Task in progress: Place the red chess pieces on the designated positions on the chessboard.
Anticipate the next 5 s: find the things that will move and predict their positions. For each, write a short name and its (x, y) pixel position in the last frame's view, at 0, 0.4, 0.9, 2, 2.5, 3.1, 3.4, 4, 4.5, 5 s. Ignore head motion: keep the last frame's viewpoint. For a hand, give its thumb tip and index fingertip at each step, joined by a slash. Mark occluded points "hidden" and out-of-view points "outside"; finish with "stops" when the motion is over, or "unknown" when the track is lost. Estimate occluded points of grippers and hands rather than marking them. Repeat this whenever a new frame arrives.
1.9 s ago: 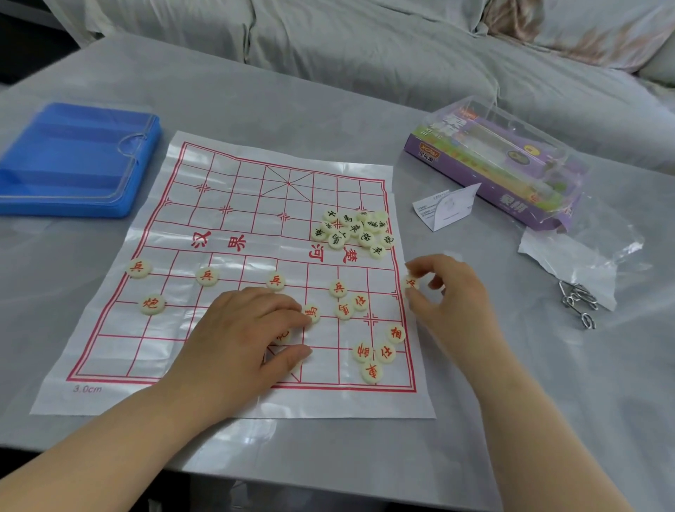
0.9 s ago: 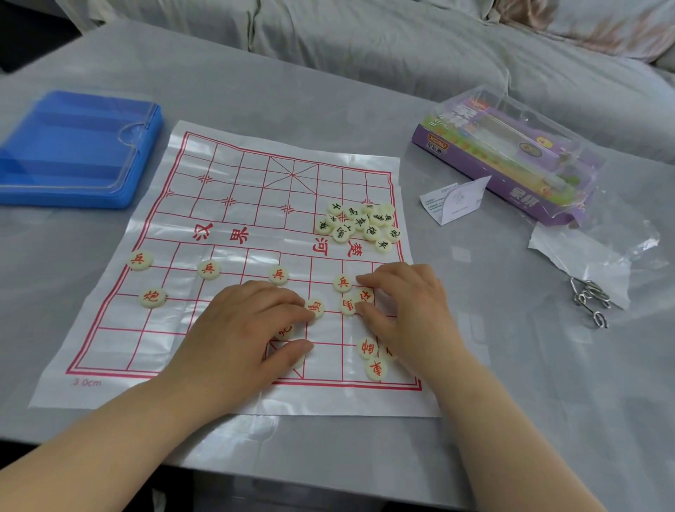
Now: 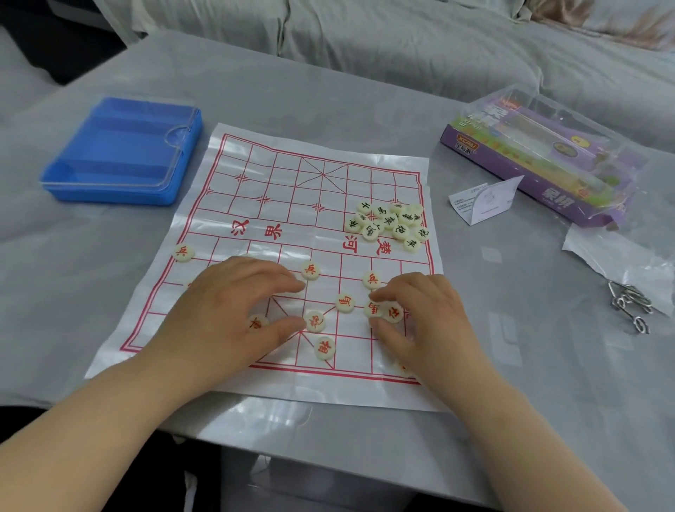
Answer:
red general chess piece: (395, 343) (395, 343) (395, 343) (395, 343) (395, 343) (312, 350) (286, 357) (297, 357) (293, 361) (298, 358)
red chariot chess piece: (256, 323) (256, 323) (256, 323) (256, 323) (256, 323) (234, 324) (220, 323) (220, 322) hidden hidden
left hand: (310, 321)/(316, 286) (246, 373)/(255, 318) (264, 328)/(262, 282) (284, 358)/(285, 322) (294, 351)/(289, 318) (244, 319)/(257, 298) (227, 321)/(245, 300) (229, 317)/(249, 291) (279, 372)/(284, 355) (301, 387)/(297, 362)
right hand: (368, 325)/(369, 308) (322, 356)/(329, 326) (298, 356)/(319, 352) (401, 361)/(414, 334) (383, 340)/(405, 309) (293, 351)/(303, 340) (279, 363)/(271, 358) (276, 364)/(286, 351) (331, 381)/(337, 336) (323, 360)/(329, 344)

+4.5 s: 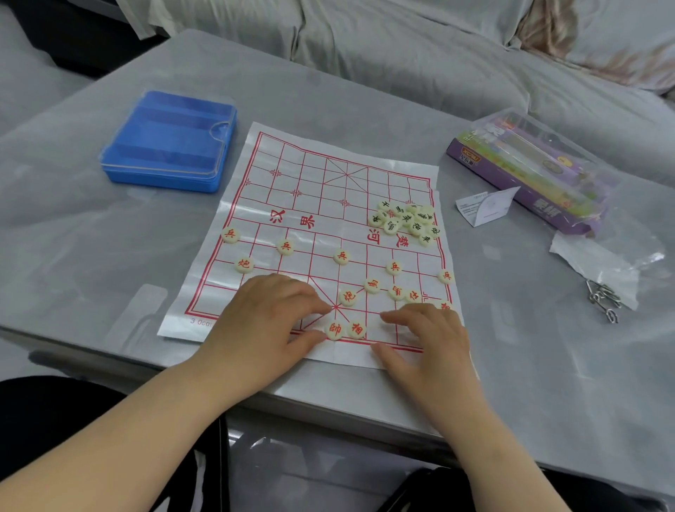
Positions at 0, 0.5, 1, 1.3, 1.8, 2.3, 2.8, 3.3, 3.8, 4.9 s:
red cannon chess piece: (347, 297) (347, 297) (347, 297) (347, 297) (347, 297) (348, 299) (452, 298) (410, 297) (428, 284) (427, 294)
red horse chess piece: (371, 285) (371, 285) (371, 285) (371, 285) (385, 287) (390, 286) (397, 285) stops
red horse chess piece: (397, 292) (397, 292) (397, 292) (397, 292) (398, 291) (387, 295) (375, 299) stops
left hand: (329, 335)/(325, 326) (341, 352)/(334, 333) (350, 336)/(339, 307) (352, 340)/(338, 302) (350, 338)/(337, 293) (343, 333)/(325, 297) (363, 321)/(337, 297) (365, 322)/(338, 299) (366, 323)/(338, 298) (369, 327)/(347, 292)
right hand: (370, 345)/(369, 312) (359, 330)/(361, 319) (369, 330)/(365, 318) (389, 295)/(383, 274) (377, 279)/(371, 257) (341, 290)/(331, 267) (444, 295)/(445, 279) (400, 286)/(395, 266) (423, 279)/(420, 262) (360, 344)/(355, 336)

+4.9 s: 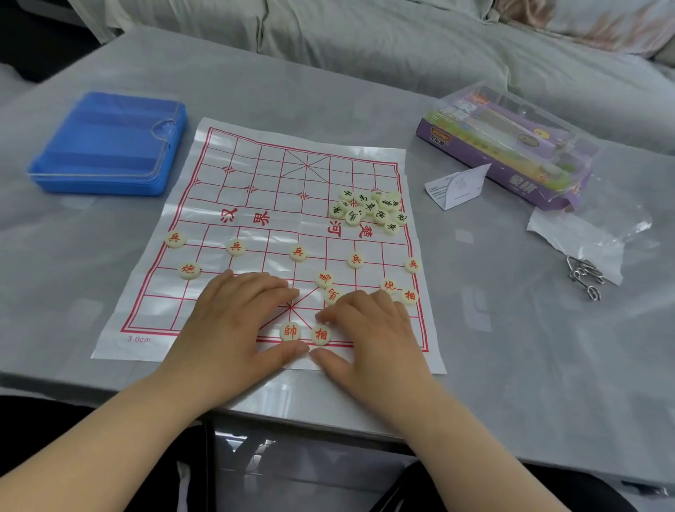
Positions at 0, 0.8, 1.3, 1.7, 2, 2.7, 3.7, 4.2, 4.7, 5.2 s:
red elephant chess piece: (321, 334) (384, 309) (362, 339) stops
red horse chess piece: (331, 295) (331, 295) (331, 295) (331, 295) (331, 295) (331, 295) (331, 295) (331, 295) (332, 295) (399, 344)
red advisor chess piece: (394, 307) (394, 307) (394, 307) (394, 307) (394, 307) (362, 326) (327, 342) stops
red chariot chess piece: (389, 334) (389, 334) (389, 334) (389, 334) (389, 334) (389, 334) (383, 337) (382, 309) stops
left hand: (315, 328)/(301, 290) (313, 336)/(292, 298) (310, 338)/(291, 300) (314, 328)/(293, 301) (313, 332)/(294, 301) (306, 340)/(295, 299) (315, 332)/(295, 303) (308, 343)/(296, 300) (305, 341)/(296, 302) (315, 329)/(294, 302)
right hand: (308, 346)/(310, 336) (373, 301)/(370, 278) (349, 324)/(343, 297) (401, 302)/(400, 285) (408, 295)/(388, 271) (346, 329)/(349, 319) (364, 336)/(372, 308) (376, 303)/(370, 282) (324, 282)/(329, 261) (378, 338)/(406, 333)

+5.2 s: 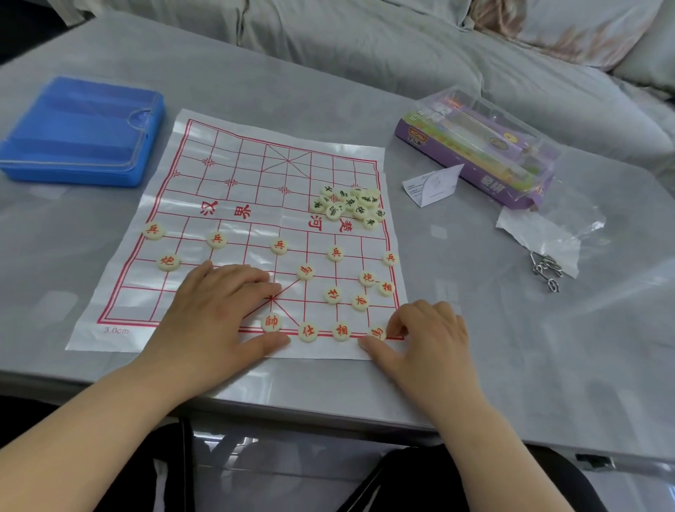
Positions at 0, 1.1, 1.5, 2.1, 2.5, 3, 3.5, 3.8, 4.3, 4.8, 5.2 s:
red chariot chess piece: (361, 302) (361, 302) (361, 302) (361, 301) (411, 337) (400, 335) stops
left hand: (297, 318)/(276, 294) (293, 314)/(273, 289) (289, 314)/(270, 288) (284, 320)/(269, 305) (297, 326)/(281, 306) (301, 322)/(281, 308) (283, 323)/(265, 292) (202, 311)/(200, 251) (188, 314)/(191, 293) (209, 320)/(207, 295) (229, 301)/(235, 273)
right hand: (357, 328)/(383, 323) (379, 308)/(388, 298) (389, 303)/(392, 296) (349, 290)/(357, 276) (402, 333)/(397, 320) (387, 330)/(398, 313) (403, 321)/(402, 299) (342, 322)/(343, 310) (265, 328)/(277, 294) (271, 323)/(267, 306) (340, 307)/(337, 281)

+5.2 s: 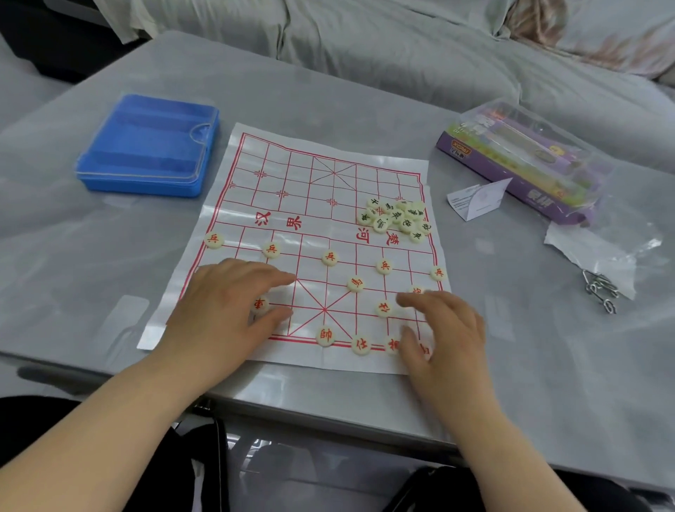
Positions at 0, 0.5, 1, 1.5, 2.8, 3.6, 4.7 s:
red advisor chess piece: (384, 308) (384, 308) (379, 305) (322, 303) (215, 301) (208, 296) (293, 335)
red elephant chess piece: (437, 303) (437, 303) (437, 303) (439, 305) (325, 296) (288, 294) (295, 296)
left hand: (290, 311)/(291, 284) (371, 296)/(378, 279) (414, 299)/(401, 279) (332, 307)/(354, 291) (225, 307)/(236, 272) (222, 299)/(236, 254) (287, 308)/(290, 271)
right hand: (398, 322)/(390, 296) (446, 326)/(411, 296) (470, 301)/(450, 277) (450, 294)/(442, 274) (323, 287)/(315, 263) (300, 286)/(291, 260) (353, 326)/(353, 306)

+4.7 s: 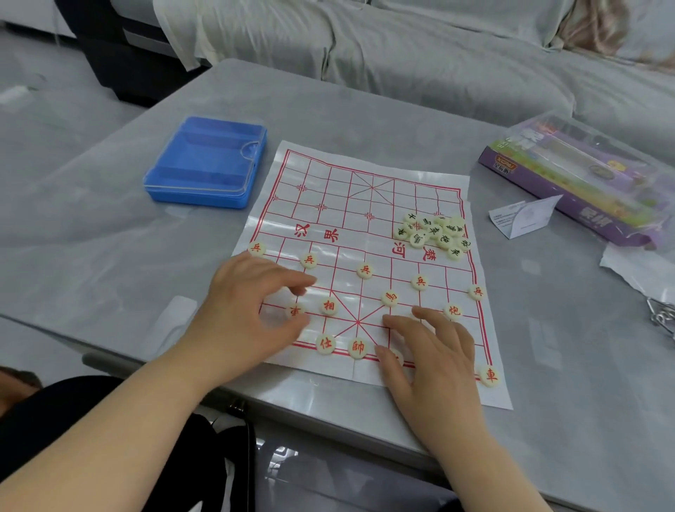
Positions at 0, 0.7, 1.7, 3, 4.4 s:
red horse chess piece: (390, 298) (390, 298) (390, 298) (387, 298) (255, 335)
red chariot chess piece: (295, 310) (295, 310) (295, 310) (250, 305) (227, 322)
red elephant chess piece: (329, 306) (324, 305) (282, 342) stops
left hand: (321, 317)/(326, 282) (332, 290)/(341, 264) (260, 291)/(269, 273) (263, 317)/(272, 295) (234, 324)/(255, 286)
right hand: (385, 339)/(385, 320) (385, 342)/(385, 322) (358, 340)/(347, 318) (386, 292)/(367, 276) (278, 357)/(285, 342)

